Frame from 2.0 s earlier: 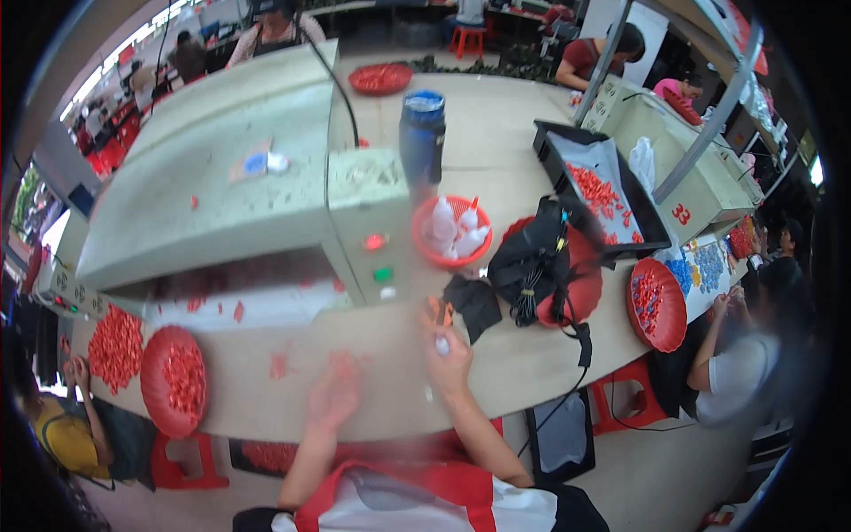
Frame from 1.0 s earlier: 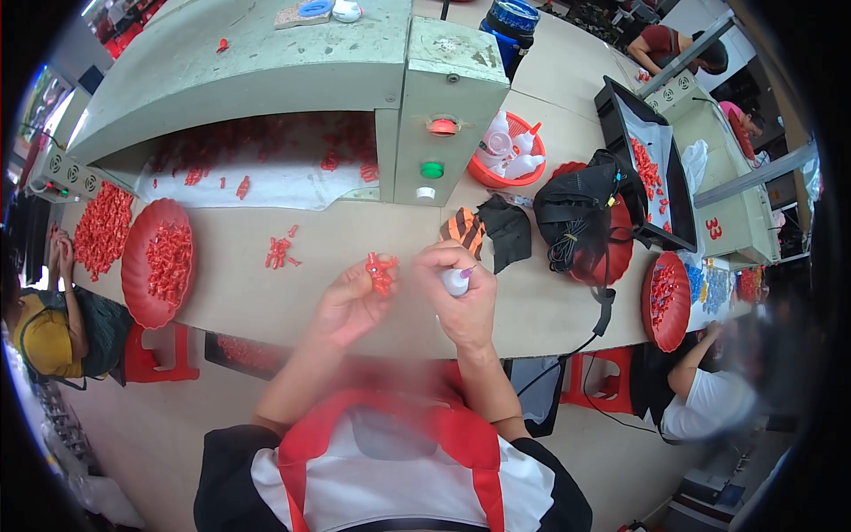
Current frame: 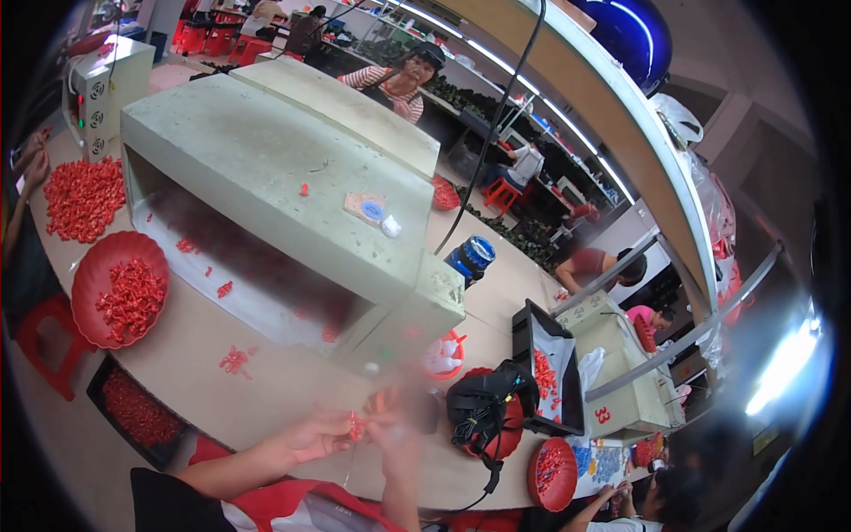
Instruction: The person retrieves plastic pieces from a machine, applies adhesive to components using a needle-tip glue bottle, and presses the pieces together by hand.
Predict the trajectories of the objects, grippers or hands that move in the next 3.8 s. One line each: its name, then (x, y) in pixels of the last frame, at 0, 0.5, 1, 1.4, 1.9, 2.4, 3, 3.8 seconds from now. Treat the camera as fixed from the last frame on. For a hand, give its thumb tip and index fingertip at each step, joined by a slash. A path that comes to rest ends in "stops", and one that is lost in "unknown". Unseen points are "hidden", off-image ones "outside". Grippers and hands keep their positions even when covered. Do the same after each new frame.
white needle-tip glue bottle: hidden hidden hidden hidden hidden (391, 435) (383, 471) (386, 451)
red plastic toy body: (355, 427) (353, 428) (352, 432) (353, 435) (342, 419) (332, 414) (326, 400) (324, 395)
left hand: (346, 424)/(362, 421) (343, 427)/(360, 425) (341, 429)/(357, 426) (342, 431)/(358, 428) (332, 415)/(349, 412) (328, 413)/(336, 403) (326, 416)/(326, 391) (328, 408)/(323, 387)

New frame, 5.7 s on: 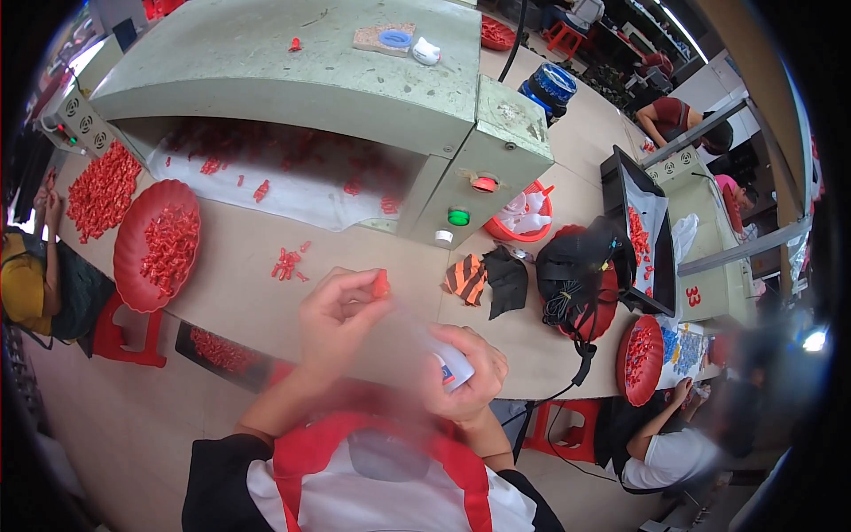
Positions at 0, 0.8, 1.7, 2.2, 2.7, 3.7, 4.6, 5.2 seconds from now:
white needle-tip glue bottle: (448, 363) (448, 365) (450, 371) (450, 372) (452, 371) (452, 366) (357, 301) (313, 267)
red plastic toy body: (380, 285) (380, 288) (379, 292) (380, 292) (381, 292) (384, 290) (243, 306) (263, 282)
tiny red plastic part: (241, 181) (241, 181) (241, 181) (241, 181) (241, 181) (241, 181) (258, 228) (277, 269)
right hand: (426, 352)/(438, 327) (424, 352)/(438, 328) (425, 357)/(441, 335) (424, 358)/(440, 336) (425, 357)/(441, 335) (426, 353)/(441, 330) (246, 178)/(256, 171) (276, 277)/(275, 260)

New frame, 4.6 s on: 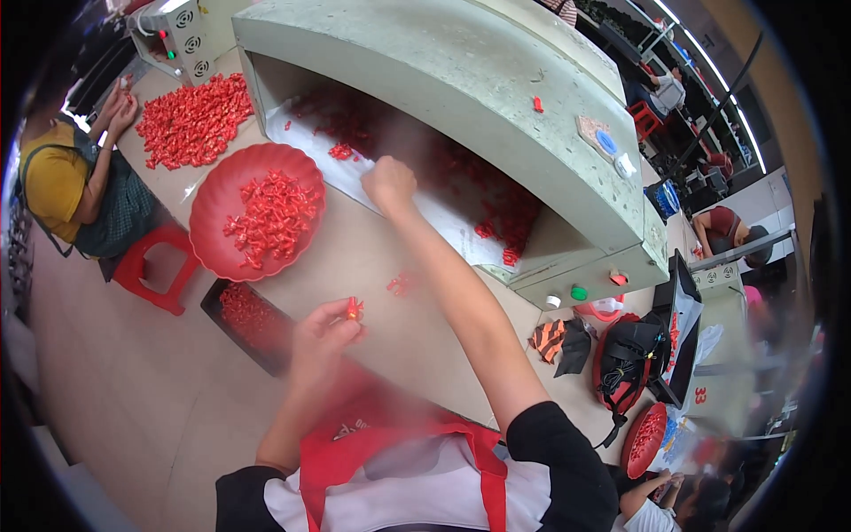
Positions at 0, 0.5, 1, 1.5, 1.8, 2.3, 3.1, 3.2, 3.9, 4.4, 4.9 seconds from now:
white needle-tip glue bottle: (501, 344) (464, 301) (498, 326) (477, 247) (425, 272) (511, 359) (525, 361) (513, 361) (515, 354) stops
red plastic toy body: (354, 310) (393, 296) (419, 289) (357, 281) (371, 289) (461, 322) (478, 332) (472, 336) (478, 331) stops
tiny red plastic part: (425, 256) (422, 292) hidden hidden hidden hidden hidden hidden hidden hidden hidden
left hand: (353, 321)/(354, 301) (396, 314)/(392, 288) (422, 310)/(416, 282) (364, 297)/(354, 271) (376, 305)/(368, 281) (456, 335)/(460, 308) (467, 343)/(474, 321) (464, 344)/(471, 323) (475, 341)/(482, 321) stops
right hand: (370, 176)/(380, 172) (420, 298)/(425, 283) (474, 327)/(480, 317) (471, 244)/(475, 235) (428, 275)/(422, 266) (482, 343)/(484, 335) (492, 349)/(495, 342) stops

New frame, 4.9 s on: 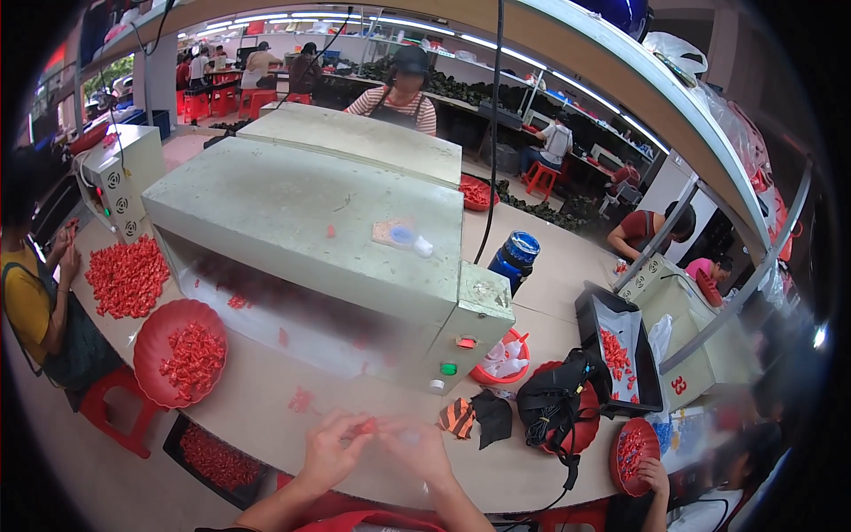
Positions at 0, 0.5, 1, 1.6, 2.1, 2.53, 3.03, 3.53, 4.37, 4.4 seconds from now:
white needle-tip glue bottle: (411, 436) (413, 441) (415, 439) (423, 437) (429, 443) (428, 448) (426, 448) (428, 451) (424, 442) (427, 441)
red plastic toy body: (368, 426) (372, 428) (374, 428) (382, 426) (388, 429) (387, 434) (385, 434) (387, 436) (376, 424) (378, 423)
left hand: (370, 435)/(367, 417) (373, 437)/(370, 419) (375, 438)/(373, 418) (382, 435)/(380, 419) (387, 437)/(388, 419) (385, 442)/(387, 425) (383, 444)/(385, 426) (386, 445)/(387, 426) (375, 434)/(376, 415) (377, 433)/(378, 413)
right hand: (383, 436)/(382, 429) (386, 439)/(384, 431) (390, 439)/(388, 431) (395, 436)/(395, 430) (401, 443)/(399, 435) (402, 446)/(399, 438) (399, 448)/(397, 440) (400, 448)/(398, 439) (391, 437)/(392, 430) (392, 435)/(394, 428)

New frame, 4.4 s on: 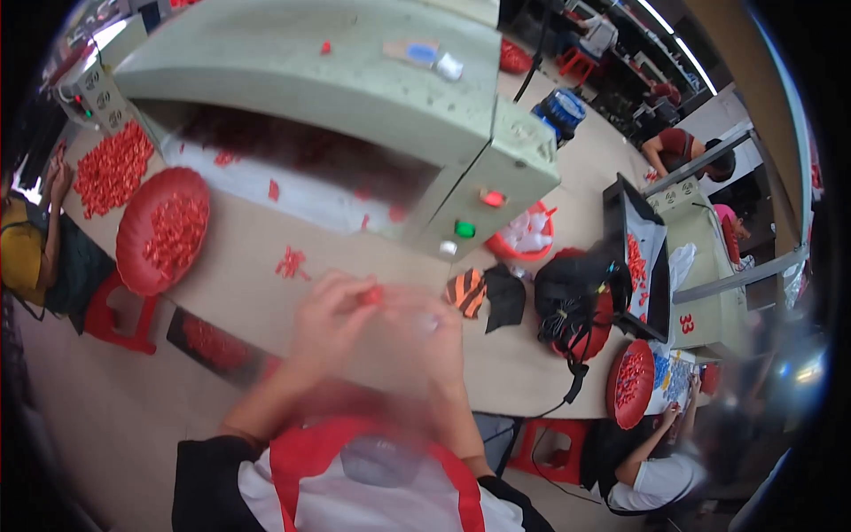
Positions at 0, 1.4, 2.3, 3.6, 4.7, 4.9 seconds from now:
white needle-tip glue bottle: (429, 323) (499, 323) (440, 345) (475, 340) (461, 390) (462, 389)
red plastic toy body: (274, 190) (274, 190) (274, 190) hidden (406, 313) (406, 312)
orange and black striped cloth: (467, 293) (469, 294) hidden (501, 304) stops
left hand: (371, 308)/(374, 283) (343, 280)/(378, 287) (403, 345)/(416, 345) (279, 195)/(272, 183) (393, 319)/(402, 295) (393, 317)/(403, 295)
right hand: (389, 312)/(391, 303) (488, 312)/(498, 307) (415, 358)/(410, 340) (456, 332)/(470, 312) (442, 383)/(459, 362) (442, 382)/(460, 362)

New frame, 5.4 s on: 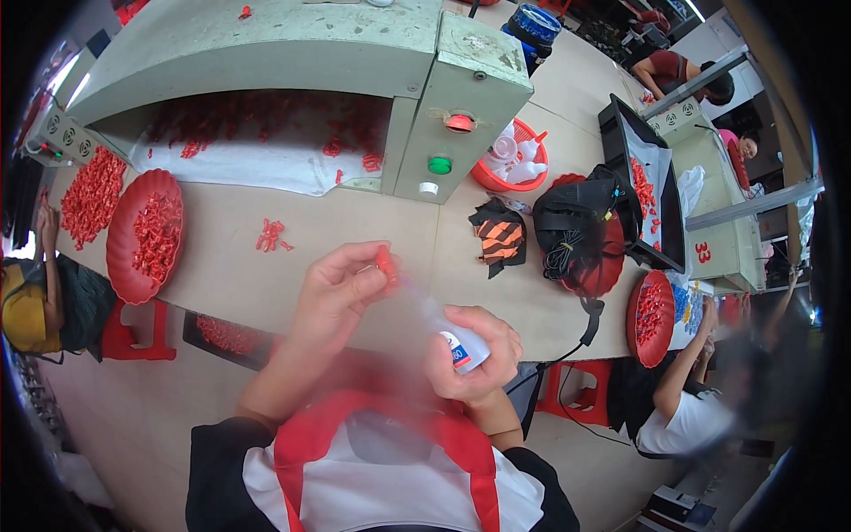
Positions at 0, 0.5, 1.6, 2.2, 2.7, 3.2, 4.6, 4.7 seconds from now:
white needle-tip glue bottle: (460, 344) (457, 346) (451, 350) (456, 350) (456, 353) (454, 352) (396, 257) (376, 252)
red plastic toy body: (386, 265) (383, 269) hidden (381, 270) (383, 270) (379, 270) (293, 248) (292, 249)
right hand: (437, 338)/(451, 314) (437, 338)/(450, 315) (424, 339)/(441, 316) (429, 340)/(446, 317) (428, 343)/(446, 321) (429, 341)/(445, 318) (376, 261)/(388, 246) (378, 256)/(387, 243)

